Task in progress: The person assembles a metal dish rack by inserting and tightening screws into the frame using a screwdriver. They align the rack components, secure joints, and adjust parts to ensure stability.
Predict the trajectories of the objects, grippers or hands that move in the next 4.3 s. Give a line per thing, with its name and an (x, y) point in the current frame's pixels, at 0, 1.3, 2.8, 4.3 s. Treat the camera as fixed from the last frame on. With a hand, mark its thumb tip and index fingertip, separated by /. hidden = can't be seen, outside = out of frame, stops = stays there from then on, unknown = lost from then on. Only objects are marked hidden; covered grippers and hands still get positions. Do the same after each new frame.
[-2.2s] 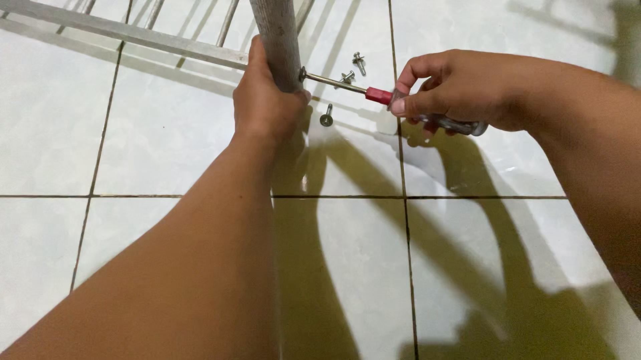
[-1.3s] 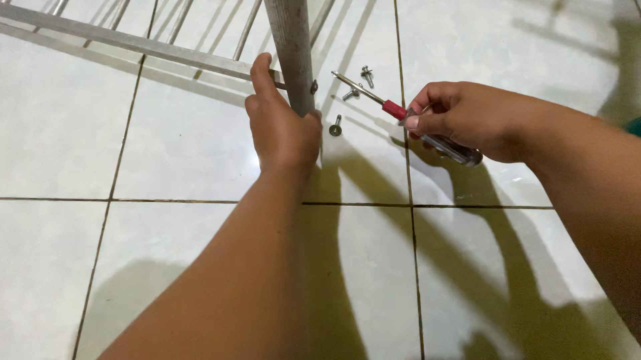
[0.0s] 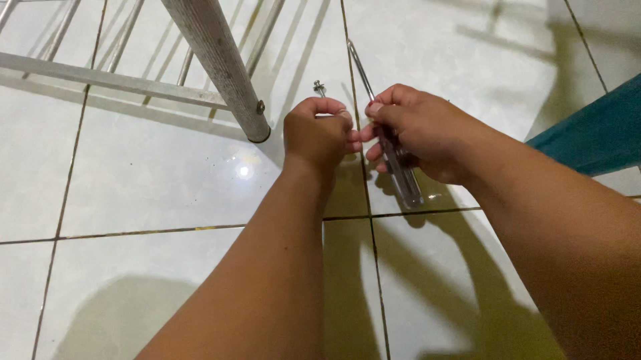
screwdriver with red and clear handle: (383, 128) (393, 80) (356, 79) (311, 135)
metal screw with round head: hidden (359, 95) (320, 97) hidden
left hand: (345, 118)/(344, 111) (359, 95)/(352, 108) (299, 88)/(308, 96) (179, 54)/(188, 52)
right hand: (371, 105)/(366, 114) (367, 89)/(362, 89) (327, 87)/(320, 88) (293, 111)/(295, 112)

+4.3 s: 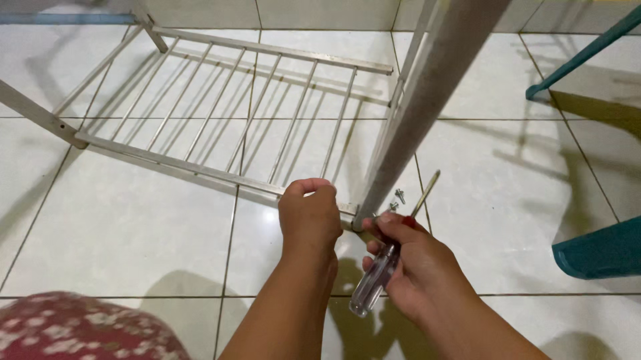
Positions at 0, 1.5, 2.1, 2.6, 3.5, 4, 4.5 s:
screwdriver with red and clear handle: (397, 238) (403, 208) (438, 172) (440, 159) (322, 191) (225, 168) (189, 152)
metal screw with round head: hidden hidden (402, 162) (405, 157) (265, 166) (198, 170) (162, 152)
metal dish rack frame: (255, 120) (273, 122) (277, 121) (279, 117) (246, 109) stops
left hand: (329, 191)/(329, 187) (367, 185)/(353, 162) (389, 155)/(384, 119) (387, 142)/(373, 106) (292, 193)/(297, 193) (191, 169)/(198, 175) (25, 140)/outside
right hand: (385, 222)/(386, 222) (385, 196)/(377, 192) (412, 163)/(409, 157) (408, 157)/(405, 150) (297, 198)/(300, 199) (197, 172)/(202, 170) (167, 151)/(168, 149)

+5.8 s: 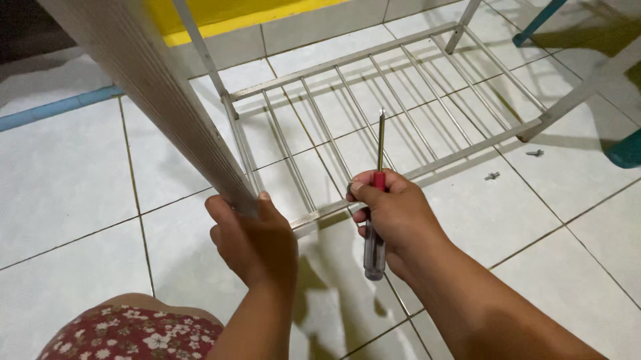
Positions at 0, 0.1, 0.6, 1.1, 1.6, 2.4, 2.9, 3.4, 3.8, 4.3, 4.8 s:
screwdriver with red and clear handle: (379, 186) (380, 185) (401, 182) (401, 185) (373, 203) (311, 194) (293, 198) (303, 212) (313, 201) (298, 203) (311, 197)
metal screw with round head: (350, 189) (351, 186) (370, 185) hidden hidden (283, 182) (269, 178) (275, 191) (285, 181) (283, 182) (300, 173)
metal dish rack frame: (351, 125) (354, 124) (354, 119) (348, 105) stops
left hand: (264, 198)/(233, 202) (268, 194)/(238, 196) (239, 196)/(198, 199) (381, 183)/(383, 180) (340, 205)/(336, 201) (285, 191)/(292, 199) (277, 184)/(288, 197) (258, 210)/(267, 216) (238, 206)/(239, 208) (257, 158)/(263, 158) (306, 155)/(309, 162)
right hand: (354, 187)/(354, 187) (356, 188)/(356, 188) (377, 187)/(375, 187) (378, 191)/(376, 190) (352, 215)/(349, 212) (289, 179)/(296, 179) (268, 181)/(275, 183) (273, 200)/(280, 198) (287, 191)/(292, 187) (283, 186)/(288, 186) (296, 178)/(304, 178)

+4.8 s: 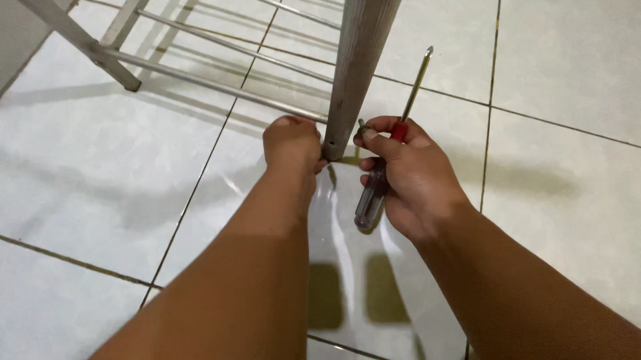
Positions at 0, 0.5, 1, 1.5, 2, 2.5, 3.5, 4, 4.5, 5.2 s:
screwdriver with red and clear handle: (398, 135) (397, 139) (382, 139) (388, 142) (392, 132) (405, 109) (399, 100) (405, 97) (417, 93) (421, 96)
metal screw with round head: (362, 128) (363, 131) (351, 126) (357, 126) (360, 122) (360, 127) (359, 120) (366, 111) stops
metal dish rack frame: (295, 50) (322, 64) (349, 55) (354, 54) (356, 61) (380, 71) (380, 75) (383, 76) (387, 76) (392, 85)
left hand: (311, 119)/(317, 123) (333, 103)/(350, 93) (351, 103)/(359, 96) (353, 117)/(364, 98) (356, 123)/(362, 107) (352, 129)/(354, 112) (357, 123)/(350, 117) (366, 112)/(357, 117) (367, 121)/(363, 103) (372, 122)/(374, 96)
right hand: (366, 134)/(367, 128) (367, 138)/(370, 131) (353, 140)/(356, 133) (357, 139)/(364, 133) (360, 128)/(369, 125) (383, 130)/(383, 97) (377, 120)/(373, 98) (383, 117)/(382, 89) (404, 98)/(393, 99) (401, 93)/(387, 97)

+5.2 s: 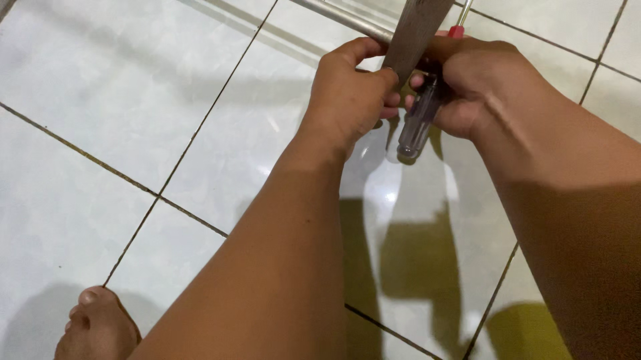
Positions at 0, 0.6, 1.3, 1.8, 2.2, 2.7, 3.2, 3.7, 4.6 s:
screwdriver with red and clear handle: (449, 48) (447, 55) (438, 62) (434, 65) (433, 65) (436, 67) (429, 66) (428, 67) (422, 66)
metal screw with round head: (387, 69) (390, 68) (395, 70) (394, 69) hidden hidden hidden hidden (369, 74)
metal dish rack frame: (416, 32) (424, 33) (434, 30) (436, 28) (438, 29) (432, 27) (418, 21) (412, 18) (404, 18)
left hand: (390, 79)/(392, 46) (392, 75)/(395, 50) (395, 78)/(400, 48) (394, 81)/(399, 45) (397, 79)/(399, 49) (397, 73)/(389, 58) (385, 69)/(370, 63) (375, 73)/(367, 65) (358, 78)/(358, 77)
right hand: (424, 43)/(407, 48) (437, 33)/(412, 49) (440, 33)/(412, 43) (441, 35)/(406, 41) (441, 36)/(406, 46) (443, 38)/(409, 36) (425, 38)/(399, 44) (425, 41)/(396, 42) (423, 48)/(395, 46)

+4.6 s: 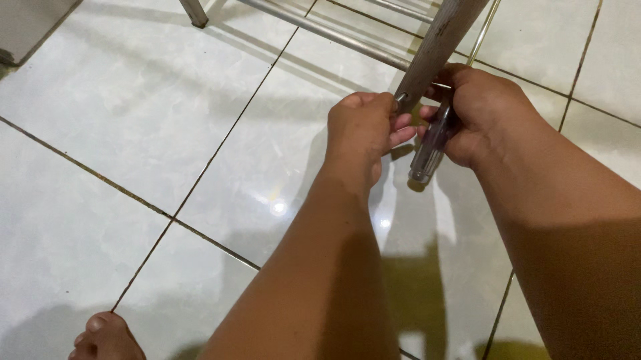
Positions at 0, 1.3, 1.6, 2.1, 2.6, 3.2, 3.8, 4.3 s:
screwdriver with red and clear handle: (451, 92) (598, 40) outside hidden hidden hidden hidden hidden
metal screw with round head: (400, 99) hidden outside hidden hidden hidden hidden hidden
left hand: (390, 102)/(389, 102) (549, 30)/(549, 53) unknown
right hand: (452, 76)/(424, 74) (572, 16)/(534, 40) outside unknown

